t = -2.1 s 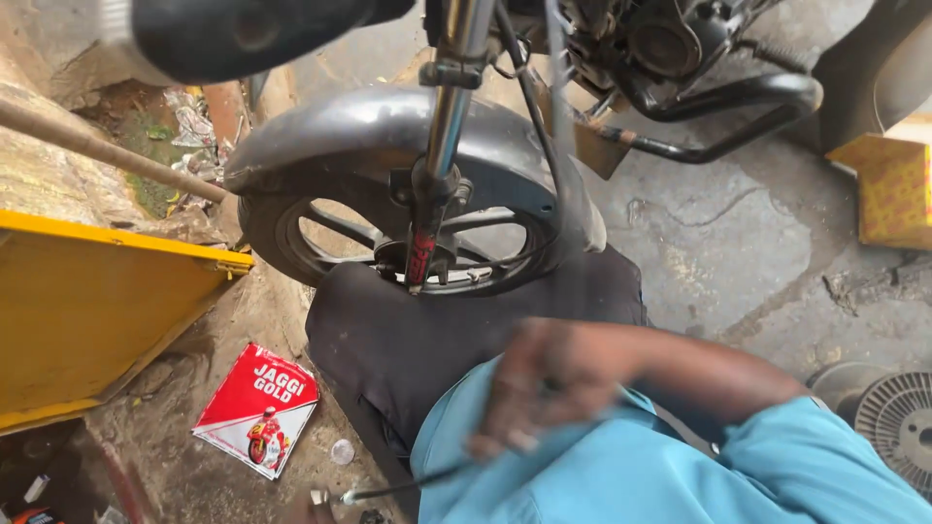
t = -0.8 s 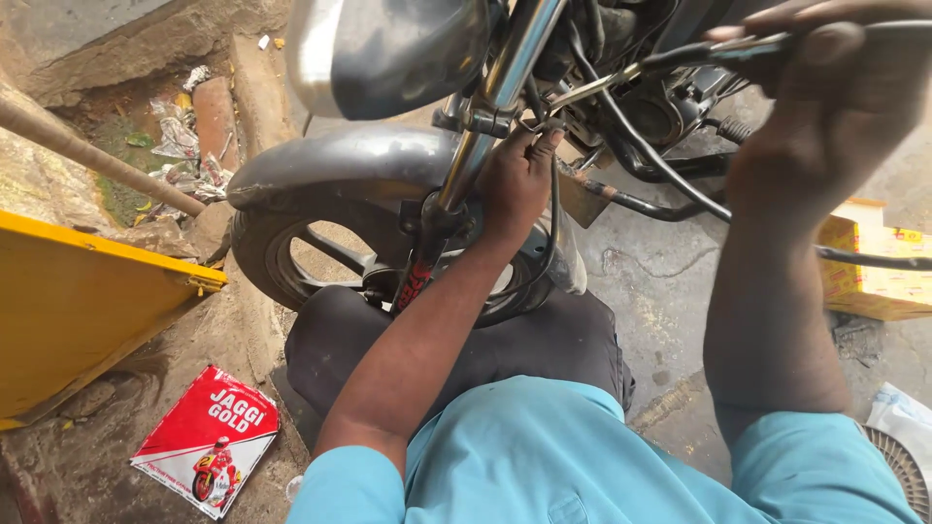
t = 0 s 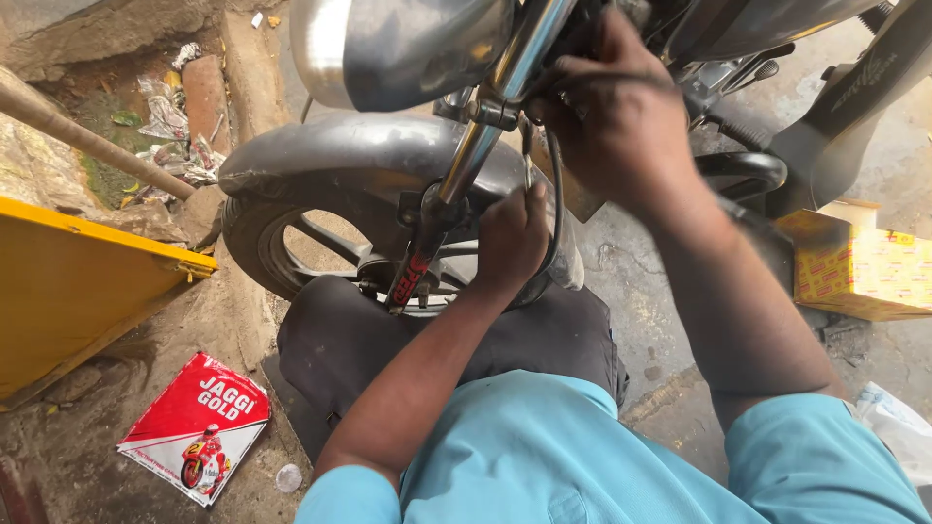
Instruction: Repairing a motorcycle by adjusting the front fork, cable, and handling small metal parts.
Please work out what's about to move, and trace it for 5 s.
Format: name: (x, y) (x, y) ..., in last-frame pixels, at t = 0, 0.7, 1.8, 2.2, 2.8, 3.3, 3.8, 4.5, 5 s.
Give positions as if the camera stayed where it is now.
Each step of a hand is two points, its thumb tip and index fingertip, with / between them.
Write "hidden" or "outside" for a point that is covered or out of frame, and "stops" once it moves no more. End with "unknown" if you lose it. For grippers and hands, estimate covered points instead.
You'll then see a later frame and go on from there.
black brake cable with metal end: (561, 84) (511, 229) (561, 288) (475, 337) (558, 265) (603, 248) (623, 239) (611, 214) (569, 204)
left hand: (537, 183)/(540, 203) (470, 384)/(457, 398) (303, 402)/(300, 429) (381, 289)/(364, 303) (376, 276)/(361, 285) (444, 255)/(434, 266) (468, 251)/(467, 264) (462, 249)/(469, 257) (410, 275)/(407, 274)
right hand: (542, 91)/(547, 81) (542, 313)/(534, 291) (570, 237)/(589, 206) (466, 326)/(447, 289) (504, 311)/(504, 307) (526, 259)/(520, 258) (535, 259)/(529, 260) (522, 241)/(521, 243) (486, 259)/(485, 255)

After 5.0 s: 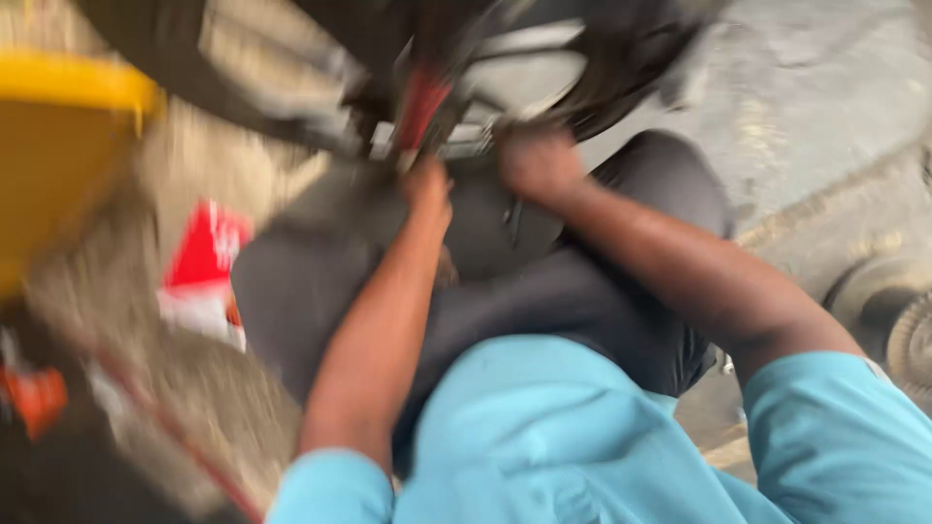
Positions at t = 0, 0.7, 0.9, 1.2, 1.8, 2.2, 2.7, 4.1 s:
black brake cable with metal end: (641, 90) (626, 132) (613, 141) (637, 133) (691, 115) (700, 103) (705, 106) (647, 69)
left hand: (431, 177)/(430, 176) (558, 148)/(555, 140) (600, 125)/(598, 114) (515, 138)/(510, 129) (445, 156)/(446, 148) (472, 148)/(465, 150) (472, 141)/(469, 142) (452, 161)/(458, 161)
right hand: (512, 166)/(513, 161) (543, 208)/(543, 191) (536, 214)/(534, 198) (517, 220)/(521, 218) (515, 163)/(513, 158) (517, 158)/(517, 160) (505, 150)/(506, 147) (665, 70)/(682, 51)

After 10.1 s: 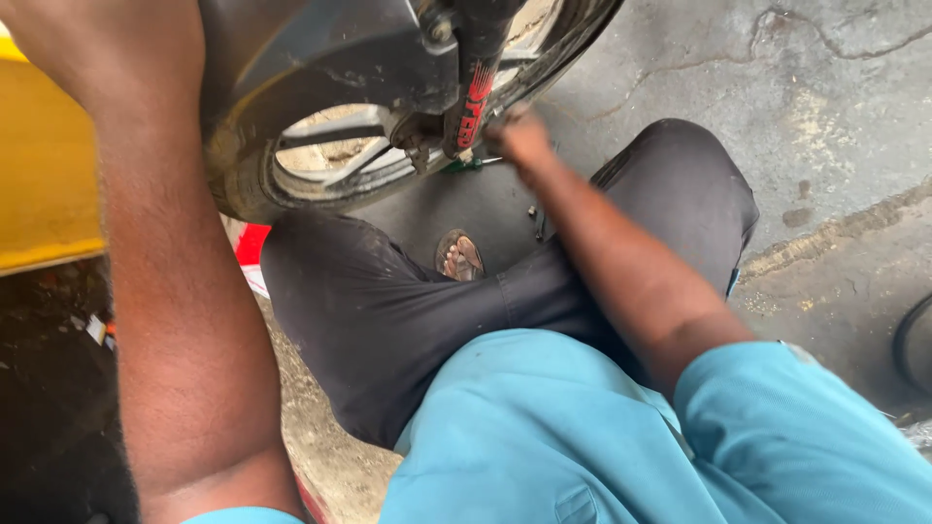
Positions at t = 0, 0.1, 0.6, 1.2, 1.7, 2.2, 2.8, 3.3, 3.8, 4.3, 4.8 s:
black brake cable with metal end: (561, 61) (545, 77) (535, 78) (526, 84) (523, 80) (562, 71) (552, 92) (544, 93) (555, 98) (553, 100) (565, 88)
motorcycle front wheel with fork and mudguard: (400, 95) (398, 96) (393, 89) (381, 105) (376, 106) (401, 101) stops
left hand: outside outside outside/(105, 8) (88, 31)/(108, 58) (162, 33)/(202, 66) (493, 193)/(495, 203) (468, 149)/(466, 160) (467, 152)/(467, 164) stops
right hand: (478, 137)/(482, 134) (463, 137)/(462, 141) (460, 130)/(460, 130) (477, 120)/(477, 118) (470, 114)/(475, 120) (520, 101)/(517, 100) (494, 129)/(498, 138) (498, 117)/(499, 133) (496, 131)/(503, 137) (496, 141)/(501, 147) (507, 121)/(508, 132)

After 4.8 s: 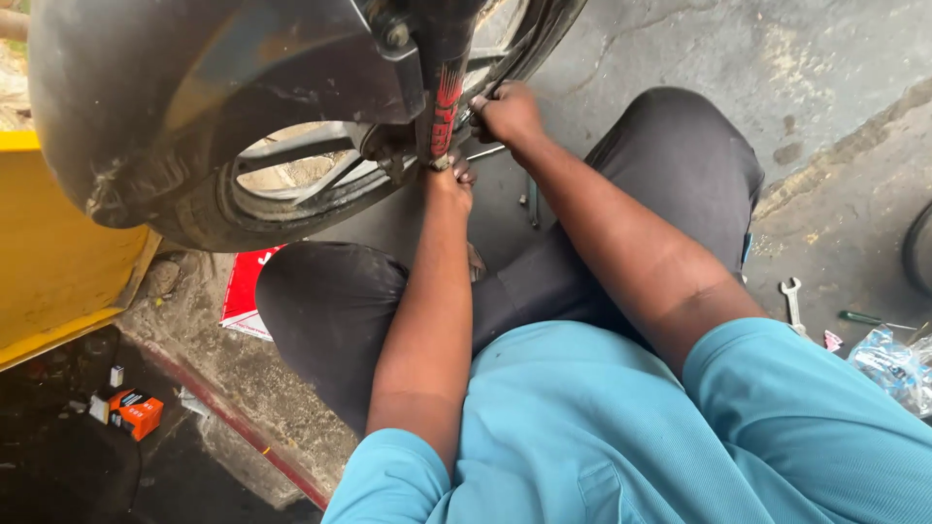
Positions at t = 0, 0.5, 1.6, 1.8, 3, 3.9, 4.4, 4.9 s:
black brake cable with metal end: (527, 61) (532, 62) (523, 32) outside outside (410, 67) (431, 131) (427, 129)
motorcycle front wheel with fork and mudguard: (347, 102) (347, 102) (347, 102) (352, 71) (352, 40) (349, 49) (427, 64) (427, 64)
small metal adjuster nut: (523, 199) (523, 199) (523, 199) hidden hidden (458, 182) hidden hidden
left hand: (439, 149)/(441, 158) (441, 140)/(441, 151) (67, 154)/(90, 165) (21, 66)/(39, 67) (135, 25)/(94, 28) (259, 23)/(238, 40) (430, 164)/(403, 142) (419, 144)/(409, 141)
right hand: (471, 106)/(473, 117) (476, 101)/(476, 111) (495, 75)/(509, 51) (503, 28)/outside outside (456, 172)/(453, 162) (447, 125)/(440, 125) (463, 112)/(455, 111)

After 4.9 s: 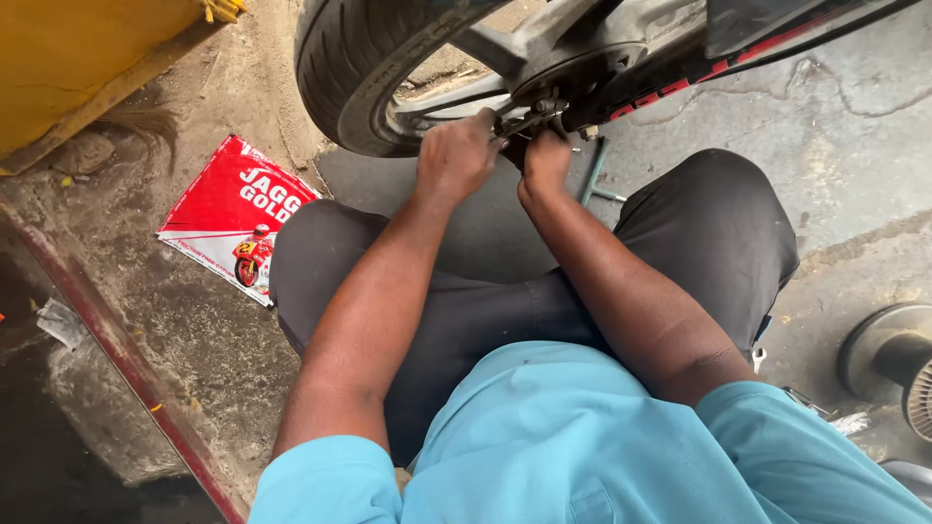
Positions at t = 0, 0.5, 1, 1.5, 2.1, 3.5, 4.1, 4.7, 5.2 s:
left hand: (498, 134)/(488, 127) (500, 145)/(486, 114) (488, 140)/(487, 116) (480, 132)/(489, 118) (472, 134)/(485, 143) (491, 139)/(489, 115) stops
right hand: (537, 117)/(528, 113) (521, 116)/(503, 120) (519, 128)/(500, 129) (510, 135)/(499, 135) (485, 151)/(498, 141) (497, 138)/(494, 149) (499, 138)/(503, 144) (498, 137)/(500, 142) (511, 128)/(501, 127)

